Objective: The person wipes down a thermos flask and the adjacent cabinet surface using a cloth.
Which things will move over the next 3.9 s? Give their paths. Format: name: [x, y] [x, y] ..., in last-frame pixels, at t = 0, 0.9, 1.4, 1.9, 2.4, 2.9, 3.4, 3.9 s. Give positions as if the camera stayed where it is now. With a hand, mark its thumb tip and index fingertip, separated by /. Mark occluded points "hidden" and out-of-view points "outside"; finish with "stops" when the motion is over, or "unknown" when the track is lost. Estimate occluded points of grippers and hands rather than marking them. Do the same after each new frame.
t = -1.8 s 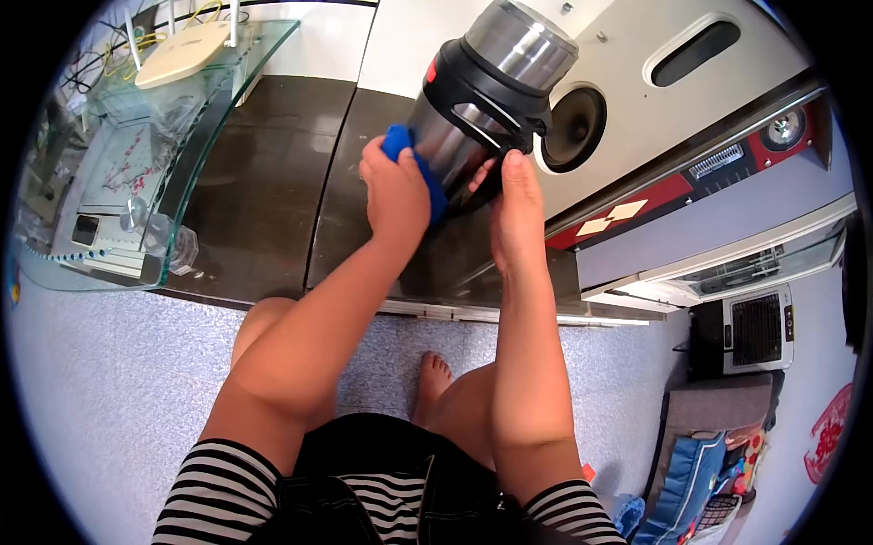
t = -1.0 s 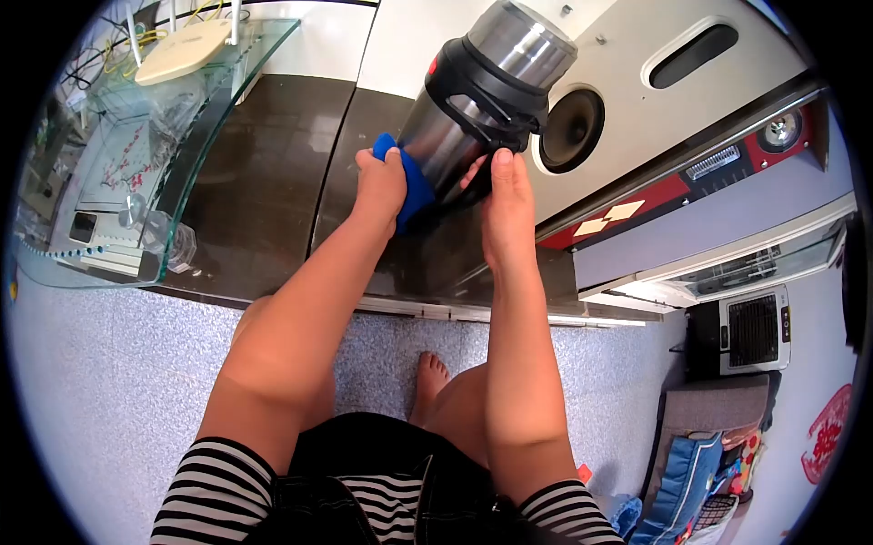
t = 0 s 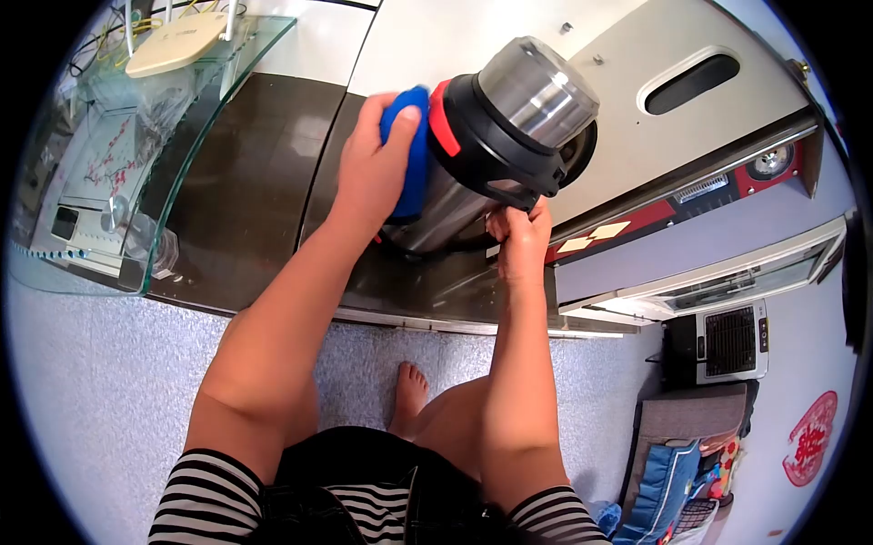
blue cloth: [411, 150] [407, 161] [403, 157] [389, 188] [405, 172] [411, 164] [394, 190] [416, 146]
left hand: [413, 110]/[405, 108] [412, 120]/[407, 118] [409, 105]/[421, 114] [386, 153]/[376, 158] [392, 125]/[393, 131] [388, 110]/[409, 120] [378, 143]/[375, 158] [405, 117]/[395, 96]
right hand: [504, 202]/[508, 197] [506, 196]/[506, 190] [505, 196]/[504, 191] [506, 196]/[507, 191] [505, 191]/[505, 193] [504, 194]/[507, 192] [505, 192]/[508, 191] [463, 208]/[479, 192]

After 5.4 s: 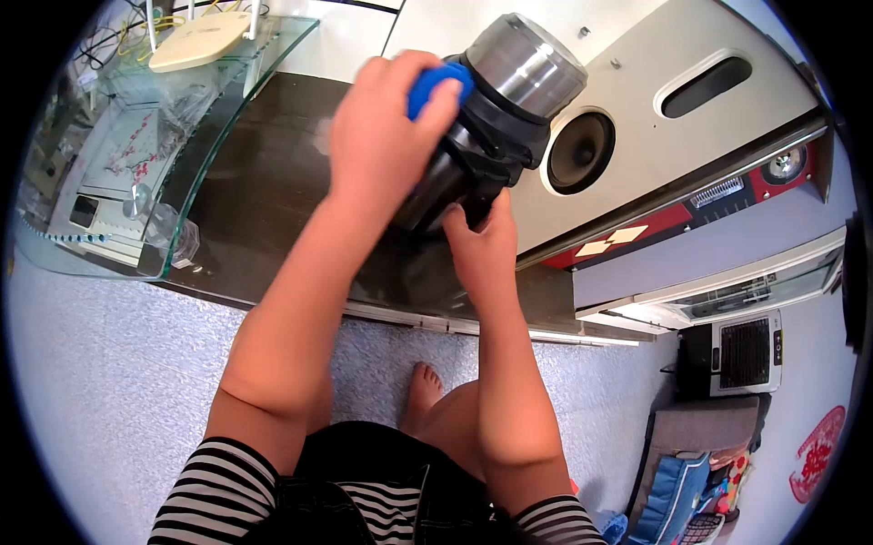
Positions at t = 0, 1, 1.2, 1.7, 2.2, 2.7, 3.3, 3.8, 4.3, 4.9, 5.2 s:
blue cloth: [439, 90] [461, 138] [414, 157] [464, 91] [437, 127] [404, 181] [426, 168] [446, 159] [412, 181] [401, 187] [427, 153]
left hand: [455, 90]/[433, 73] [476, 153]/[456, 128] [412, 119]/[398, 117] [496, 116]/[485, 88] [439, 91]/[420, 80] [397, 144]/[387, 148] [411, 144]/[400, 127] [429, 136]/[414, 113] [395, 161]/[382, 156] [389, 158]/[377, 157] [421, 120]/[415, 105]
right hand: [450, 207]/[468, 190] [495, 201]/[501, 193] [487, 199]/[496, 193] [496, 194]/[502, 189] [494, 196]/[499, 190] [501, 191]/[507, 185] [500, 192]/[506, 189] [501, 191]/[507, 186] [500, 190]/[507, 184] [501, 188]/[512, 178] [495, 196]/[507, 183]

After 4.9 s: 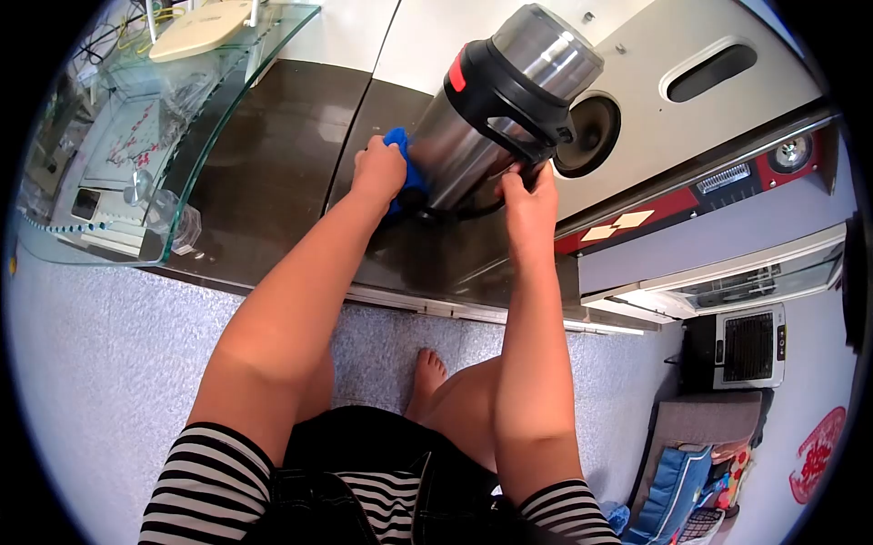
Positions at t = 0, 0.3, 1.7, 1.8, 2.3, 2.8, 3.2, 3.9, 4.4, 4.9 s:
steel thermos flask with black handle: [496, 114] [497, 114] [491, 122] [491, 121] [489, 118] [486, 122] [482, 99] [500, 77] [483, 97] [480, 101]
blue cloth: [405, 170] [430, 135] [409, 136] [414, 132] [408, 149] [398, 123] [429, 125] [489, 164] [483, 164] [472, 169]
left hand: [392, 141]/[380, 141] [424, 101]/[419, 87] [412, 92]/[415, 86] [416, 86]/[422, 80] [400, 122]/[389, 118] [381, 98]/[367, 87] [431, 128]/[421, 99] [467, 107]/[465, 95] [449, 131]/[455, 140] [445, 129]/[455, 141]
right hand: [506, 170]/[517, 160] [500, 178]/[512, 165] [509, 169]/[511, 154] [506, 168]/[509, 153] [508, 166]/[511, 148] [480, 200]/[486, 189] [435, 162]/[452, 147] [473, 169]/[524, 131] [469, 180]/[486, 136] [462, 176]/[479, 140]

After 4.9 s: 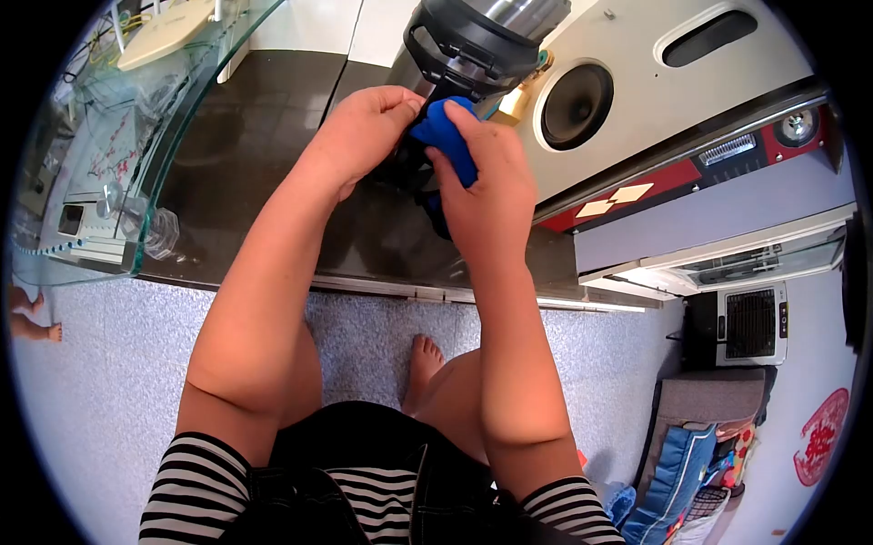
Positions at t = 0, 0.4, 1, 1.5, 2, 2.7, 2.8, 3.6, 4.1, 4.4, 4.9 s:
blue cloth: [447, 144] [448, 152] [426, 149] [480, 187] [450, 171] [437, 183] [455, 163] [468, 186] [460, 179] [468, 194] [468, 194]
red-orange fly swatter: [581, 458] [581, 458] [581, 458] [581, 458] [581, 458] [581, 458] [581, 458] [581, 458] [581, 458] [581, 458] [567, 426]
left hand: [418, 104]/[430, 116] [346, 16]/[355, 22] outside/[281, 539] unknown
right hand: [437, 153]/[453, 112] [432, 159]/[458, 111] [413, 148]/[433, 109] [471, 184]/[487, 161] [446, 160]/[476, 147] [436, 186]/[458, 169] [455, 161]/[482, 146] [483, 138]/[513, 131] [442, 221]/[480, 196] [565, 381]/[571, 373] [510, 391]/[510, 384]

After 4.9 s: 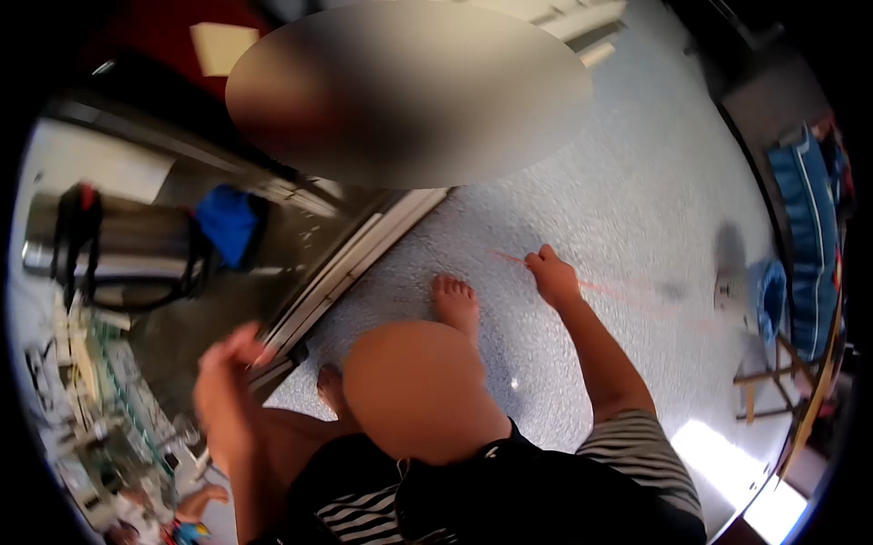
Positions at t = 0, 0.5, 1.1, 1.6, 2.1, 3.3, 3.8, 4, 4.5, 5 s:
steel thermos flask with black handle: [116, 249] [116, 249] [116, 249] [116, 249] [116, 249] [114, 240] [113, 231] [112, 227] [112, 234] [111, 236]
blue cloth: [229, 225] [229, 225] [229, 225] [229, 225] [229, 225] [221, 234] [141, 235] [99, 264] [134, 244] [193, 293]
red-orange fly swatter: [607, 290] [179, 537] [105, 492] [55, 381] [292, 137] [327, 288] stops
left hand: [209, 351]/[245, 339] [94, 454]/[100, 439] [339, 487]/[345, 473] [283, 446]/[296, 437] [281, 436]/[293, 427] [145, 294]/[115, 294] [141, 295]/[106, 284] [144, 294]/[114, 274] [138, 290]/[118, 279] [143, 296]/[111, 294]
right hand: [536, 270]/[530, 263] [478, 382]/[480, 368] [136, 410]/[113, 429] [369, 386]/[311, 381] [501, 310]/[509, 300] [200, 235]/[177, 213] [132, 241]/[97, 224] [111, 285]/[78, 288] [135, 252]/[111, 250] [184, 285]/[163, 284]

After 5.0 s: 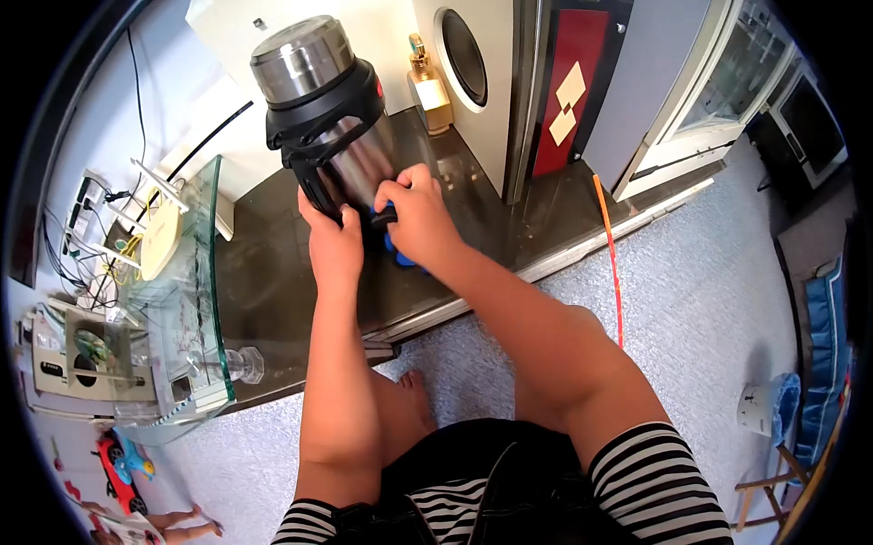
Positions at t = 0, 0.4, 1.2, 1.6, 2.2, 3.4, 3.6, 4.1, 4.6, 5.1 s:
steel thermos flask with black handle: [331, 134] [333, 129] [337, 131] [340, 134] [340, 133] [350, 135] stops
blue cloth: [393, 234] [369, 155] [379, 166] [395, 199] [384, 172] [417, 246] [394, 181] [423, 231] [421, 241] [403, 151]
left hand: [342, 206]/[294, 182] [336, 212]/[303, 176] [344, 218]/[312, 190] [344, 216]/[319, 190] [343, 216]/[326, 203] stops
right hand: [396, 222]/[383, 207] [379, 187]/[361, 162] [393, 183]/[380, 163] [409, 203]/[393, 186] [397, 185]/[388, 162] [416, 233]/[408, 214] [402, 179]/[398, 155] [422, 218]/[416, 196] [412, 226]/[435, 202] [402, 146]/[416, 112]

